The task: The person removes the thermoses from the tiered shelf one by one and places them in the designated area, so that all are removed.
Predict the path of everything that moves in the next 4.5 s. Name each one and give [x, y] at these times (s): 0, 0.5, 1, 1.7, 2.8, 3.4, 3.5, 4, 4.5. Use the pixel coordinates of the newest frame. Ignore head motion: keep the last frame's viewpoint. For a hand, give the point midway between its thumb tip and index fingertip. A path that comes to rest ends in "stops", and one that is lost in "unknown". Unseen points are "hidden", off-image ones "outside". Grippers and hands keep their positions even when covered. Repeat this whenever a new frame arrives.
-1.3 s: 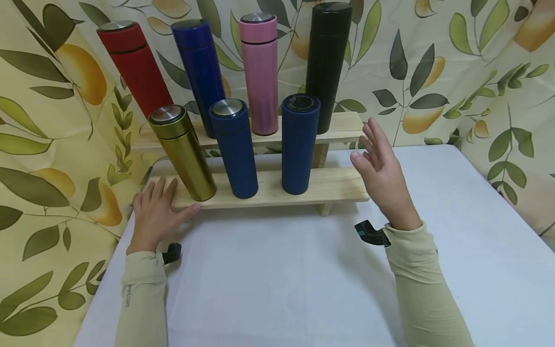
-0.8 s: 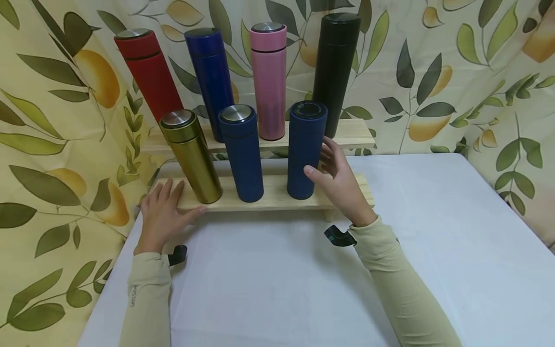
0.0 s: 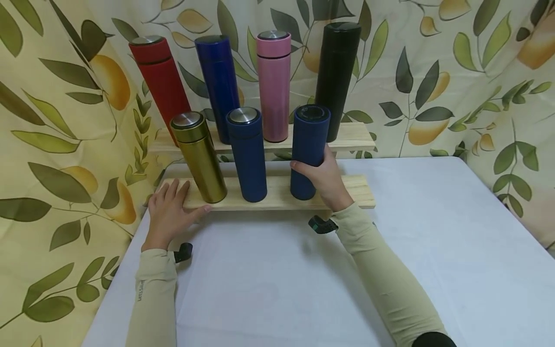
navy thermos with black top: [308, 153] [337, 152] [387, 155] [411, 153] [393, 141] [388, 143] stops
right hand: [310, 149] [338, 144] [385, 148] [409, 145] [394, 136] [391, 137] [392, 136] [390, 148] [432, 128]

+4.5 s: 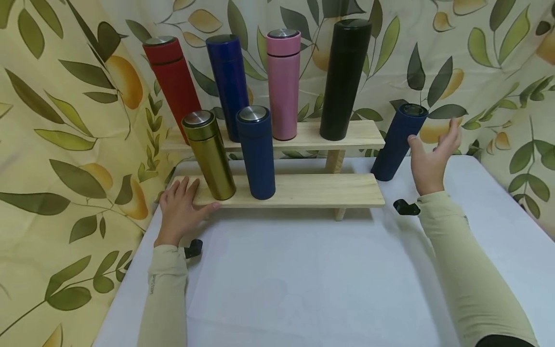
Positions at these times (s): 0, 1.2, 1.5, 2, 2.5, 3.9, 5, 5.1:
navy thermos with silver top: [258, 153] [258, 153] [258, 153] [258, 153] [260, 153] [426, 145] [441, 145] [442, 143]
right hand: [444, 126] [318, 129] [286, 135] [268, 139] [260, 138] [424, 128] [446, 124] [447, 123]

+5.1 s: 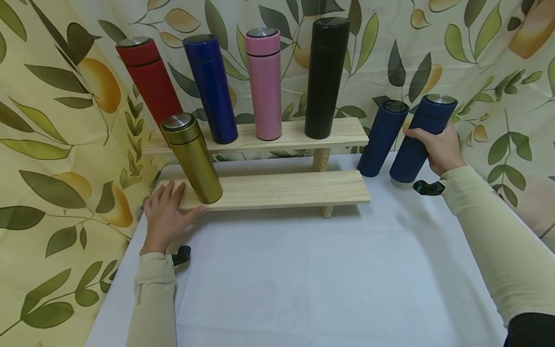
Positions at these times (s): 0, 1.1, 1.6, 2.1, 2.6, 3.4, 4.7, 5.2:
right hand: [426, 118] [425, 112] [420, 122] [419, 129] [449, 95] [442, 66] [302, 97] [259, 120]

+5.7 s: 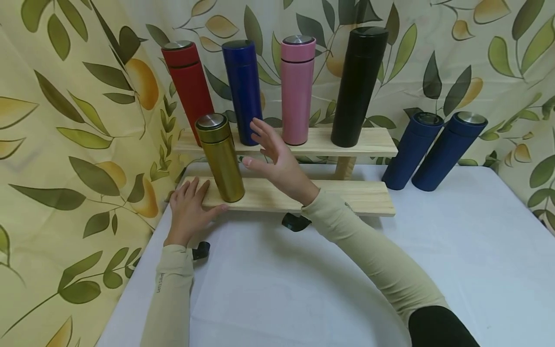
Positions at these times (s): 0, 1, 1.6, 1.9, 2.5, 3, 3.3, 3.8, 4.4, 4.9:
gold thermos: [222, 159] [222, 159] [226, 159] [226, 160] [237, 162] [260, 158] [282, 154] [317, 151] [359, 150] [396, 152]
right hand: [259, 137] [232, 140] [226, 141] [225, 142] [239, 142] [261, 139] [285, 133] [325, 130] [369, 128] [409, 128]

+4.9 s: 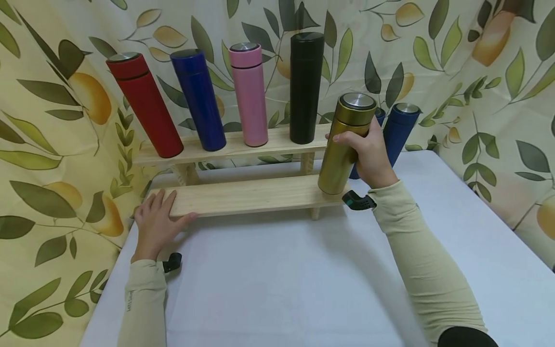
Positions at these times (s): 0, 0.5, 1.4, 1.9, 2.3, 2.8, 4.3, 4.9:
gold thermos: [344, 145] [384, 145] [430, 150] [424, 143] [424, 133] [420, 128] [401, 129] [401, 129]
right hand: [351, 122] [392, 122] [443, 129] [437, 126] [440, 118] [436, 117] [471, 85] [445, 37]

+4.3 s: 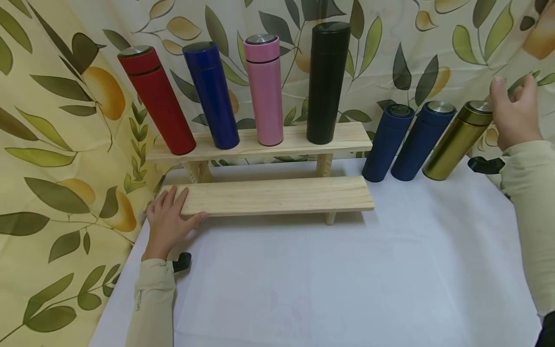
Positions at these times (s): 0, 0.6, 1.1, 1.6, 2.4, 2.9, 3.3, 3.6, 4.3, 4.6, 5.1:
black thermos: [326, 83] [326, 83] [326, 83] [326, 83] [326, 83] [326, 83] [327, 83] [327, 82] [335, 82] [339, 83] [344, 84]
right hand: [522, 80] [498, 24] [442, 5] [390, 19] [343, 51] [332, 67] [327, 72] [325, 74] [334, 78] [336, 79] [341, 82]

